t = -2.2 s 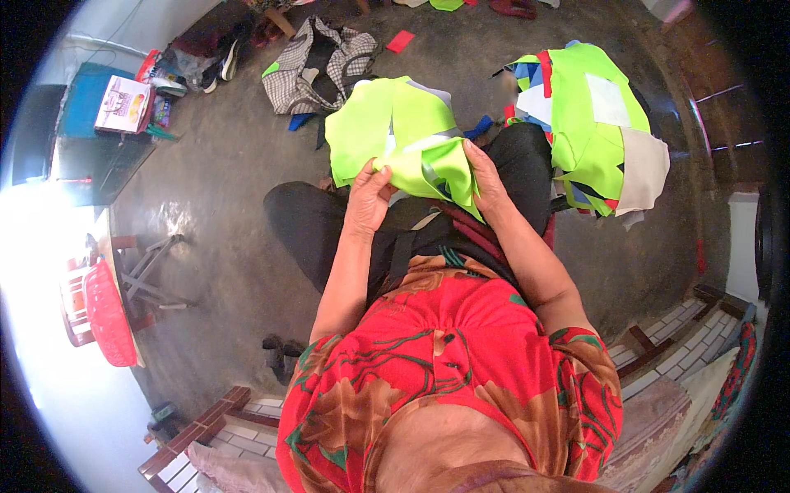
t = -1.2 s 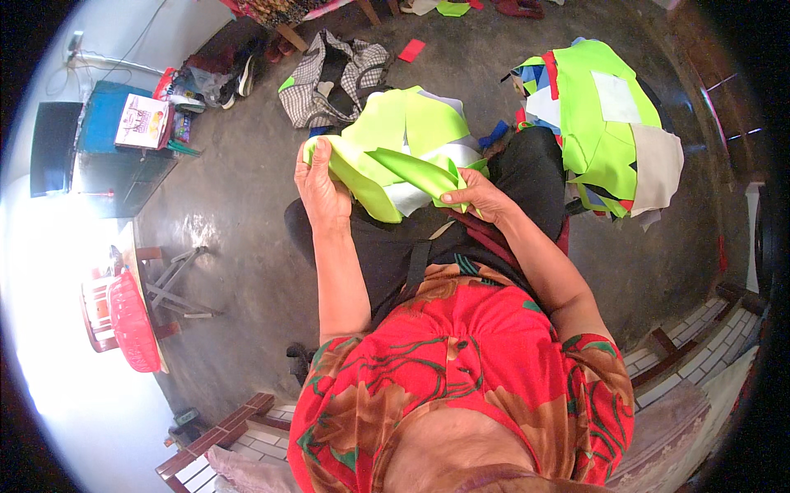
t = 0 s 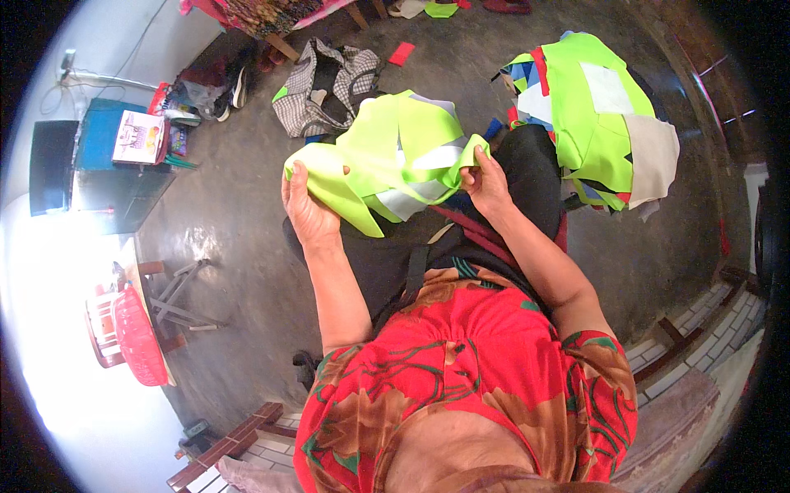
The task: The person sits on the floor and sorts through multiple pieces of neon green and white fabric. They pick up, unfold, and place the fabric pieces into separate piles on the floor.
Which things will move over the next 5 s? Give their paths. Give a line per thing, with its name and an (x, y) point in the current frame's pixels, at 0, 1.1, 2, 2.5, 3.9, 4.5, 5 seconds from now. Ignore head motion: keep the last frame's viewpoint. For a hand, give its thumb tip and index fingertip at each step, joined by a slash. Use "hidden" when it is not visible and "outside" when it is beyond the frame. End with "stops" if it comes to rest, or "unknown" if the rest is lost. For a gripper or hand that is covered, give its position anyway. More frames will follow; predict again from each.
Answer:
long neon green fabric piece: (336, 182) (195, 302) (312, 243) (320, 245) (318, 212) stops
small neon green fabric piece: (457, 163) (471, 158) (465, 159) (452, 167) (385, 102) (390, 125) (390, 125)
white fabric piece: (417, 187) (417, 187) (417, 187) (417, 187) (417, 187) (417, 187) (425, 170)
left hand: (298, 164)/(304, 154) (128, 382)/(96, 324) (361, 248)/(346, 224) (325, 284)/(313, 261) (383, 95)/(377, 89) (398, 157)/(388, 150) (421, 160)/(410, 151)
right hand: (479, 146)/(469, 155) (487, 144)/(478, 150) (475, 149)/(465, 155) (463, 162)/(446, 159) (451, 168)/(447, 176) (450, 169)/(447, 177) (473, 152)/(466, 158)

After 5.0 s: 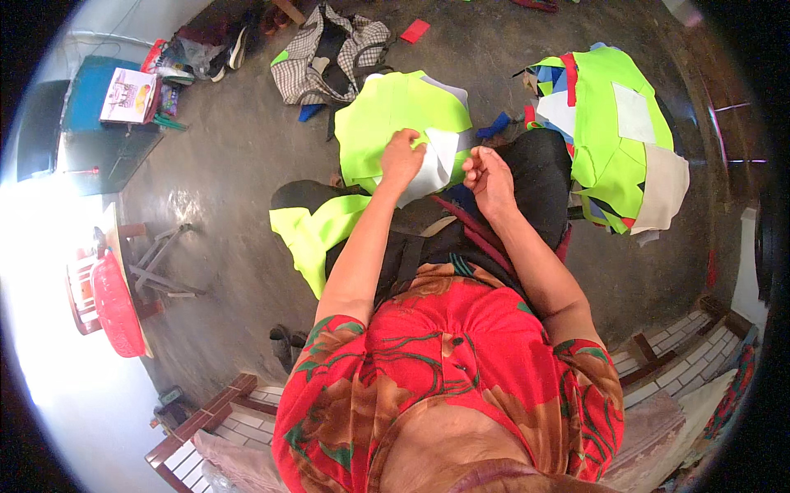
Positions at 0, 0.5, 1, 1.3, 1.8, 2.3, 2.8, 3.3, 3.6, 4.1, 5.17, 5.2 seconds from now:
long neon green fabric piece: (315, 230) (315, 230) (315, 230) (315, 230) (268, 249) (295, 244) (294, 266) (427, 223) (434, 217) (420, 217) (228, 232) (232, 237)
white fabric piece: (432, 163) (440, 156) (452, 156) (436, 152) (430, 167) stops
left hand: (425, 147)/(414, 136) (438, 149)/(436, 153) (460, 161)/(461, 151) (461, 168)/(468, 163) (351, 201)/(344, 187) (311, 219)/(305, 222) (382, 218)/(389, 182) (418, 215)/(425, 222) (433, 203)/(431, 174) (394, 179)/(403, 170) (157, 233)/(174, 220) (160, 246)/(176, 233)
right hand: (483, 149)/(475, 154) (496, 146)/(487, 149) (495, 146)/(486, 151) (495, 145)/(486, 149) (493, 147)/(484, 151) (468, 157)/(462, 161) (458, 182)/(405, 205) (452, 182)/(425, 174) (443, 215)/(418, 214) (451, 229)/(422, 217) (446, 182)/(444, 177) (446, 181)/(445, 176)

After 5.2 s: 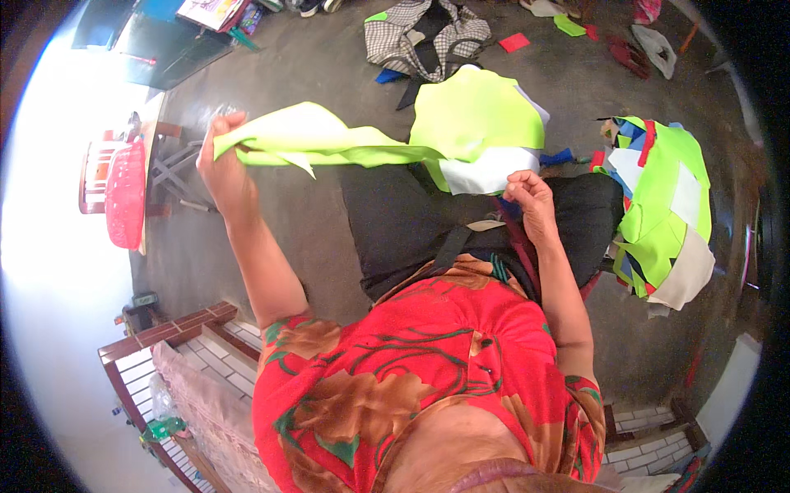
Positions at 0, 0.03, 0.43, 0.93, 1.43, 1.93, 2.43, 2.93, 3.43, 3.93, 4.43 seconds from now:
long neon green fabric piece: (315, 138) (312, 147) (342, 170) (357, 178) (376, 184) (378, 184) (368, 185) (402, 71) (505, 18) (467, 88) (465, 92)
left hand: (219, 118)/(241, 114) (215, 134)/(235, 129) (264, 195)/(268, 188) (299, 213)/(305, 175) (331, 212)/(340, 208) (347, 214)/(362, 217) (331, 209)/(330, 198) (389, 49)/(379, 25) (479, 4)/outside (432, 91)/(429, 80) (406, 92)/(391, 76)
right hand: (510, 186)/(511, 181) (512, 186)/(511, 180) (508, 187)/(507, 183) (507, 187)/(505, 185) (505, 189)/(501, 188) stops

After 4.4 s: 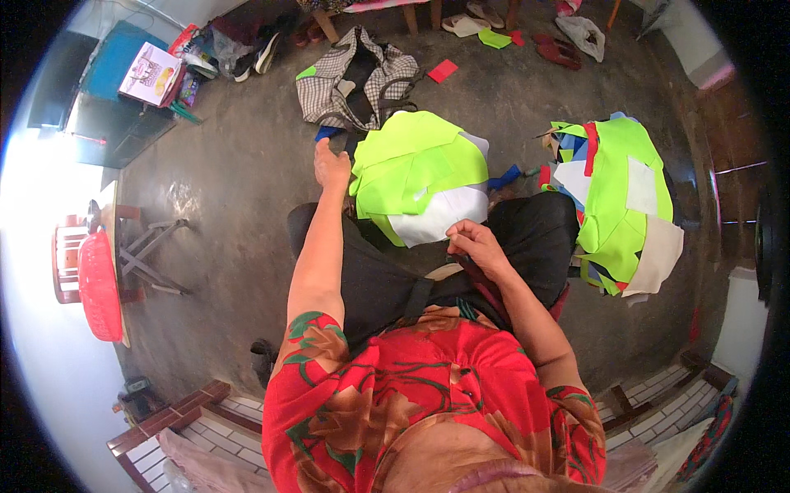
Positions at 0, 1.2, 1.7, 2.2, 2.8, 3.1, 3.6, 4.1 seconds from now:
left hand: (343, 154)/(325, 140) (402, 202)/(394, 174) (401, 201)/(394, 174) (401, 201)/(394, 174) (401, 201)/(394, 174) (396, 200)/(390, 173) stops
right hand: (453, 237)/(449, 236) (450, 239)/(447, 238) (450, 240)/(446, 239) (450, 242)/(446, 239) (449, 241)/(445, 240) (448, 240)/(443, 237) (637, 239)/(655, 232) (642, 245)/(656, 239)

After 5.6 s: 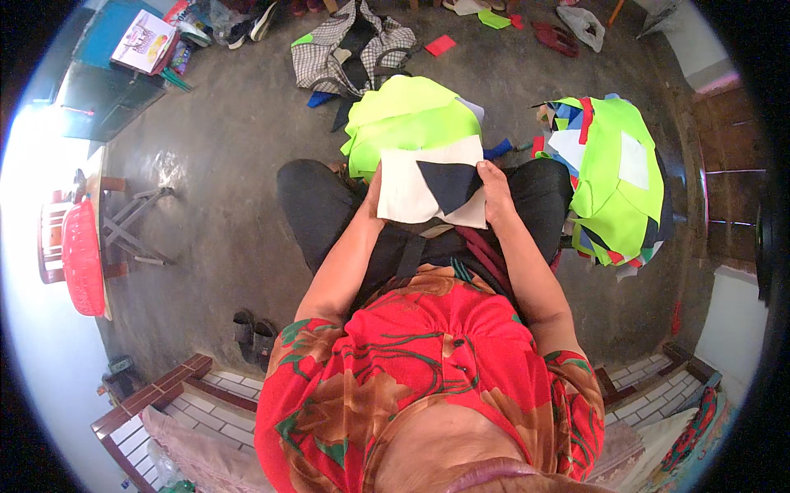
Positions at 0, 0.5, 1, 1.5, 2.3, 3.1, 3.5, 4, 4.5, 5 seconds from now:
beige fabric piece: (420, 187) (422, 181) (418, 185) (403, 153) (395, 152) stops
dark triangular fabric scrap: (449, 182) (443, 177) (441, 184) (468, 163) (463, 165) (450, 159) (435, 121) stops
left hand: (392, 149)/(416, 147) (401, 158)/(414, 157) (395, 154)/(412, 152) (360, 134)/(378, 129) (358, 143)/(335, 129) (411, 173)/(401, 149) (414, 172)/(403, 148) (413, 173)/(403, 147) (406, 172)/(396, 147) (404, 173)/(393, 148)
right hand: (478, 162)/(468, 160) (459, 169)/(475, 139) (452, 183)/(455, 171) (478, 159)/(482, 157) (472, 160)/(476, 159) (461, 156)/(456, 147) (457, 143)/(453, 132) (441, 168)/(438, 145) (434, 173)/(434, 148) (519, 151)/(527, 122)

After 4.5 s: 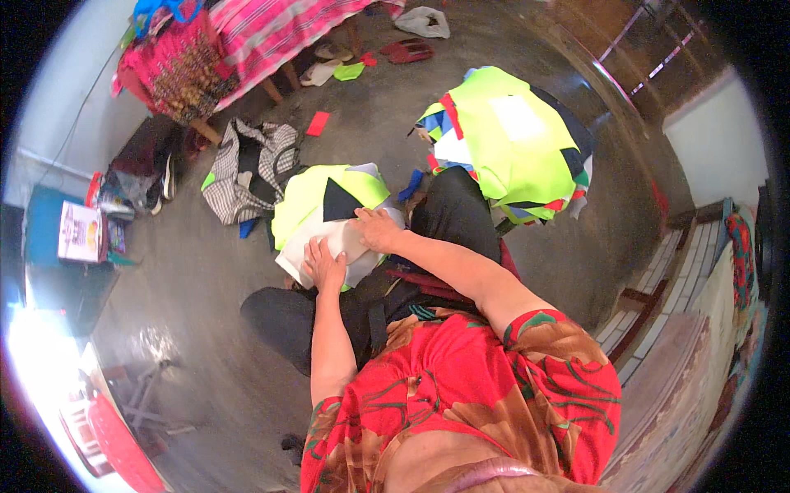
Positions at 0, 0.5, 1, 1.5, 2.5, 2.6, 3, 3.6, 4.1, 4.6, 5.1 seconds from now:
small white fabric rectangle: (515, 117) (515, 117) (515, 117) (512, 115) (493, 96) (463, 113) (373, 109) (352, 218) stops
neon green fabric panel: (488, 121) (488, 121) (488, 121) (484, 121) (469, 119) (437, 136) (376, 141) (354, 182) stops
right hand: (365, 242)/(353, 222) (408, 187)/(398, 160) (510, 155)/(521, 120) (512, 150)/(518, 123) (501, 106)/(488, 103) (468, 117)/(455, 116) (381, 122)/(374, 120) (383, 243)/(365, 224) (372, 230)/(358, 215) (376, 248)/(356, 230) (373, 257)/(353, 232)

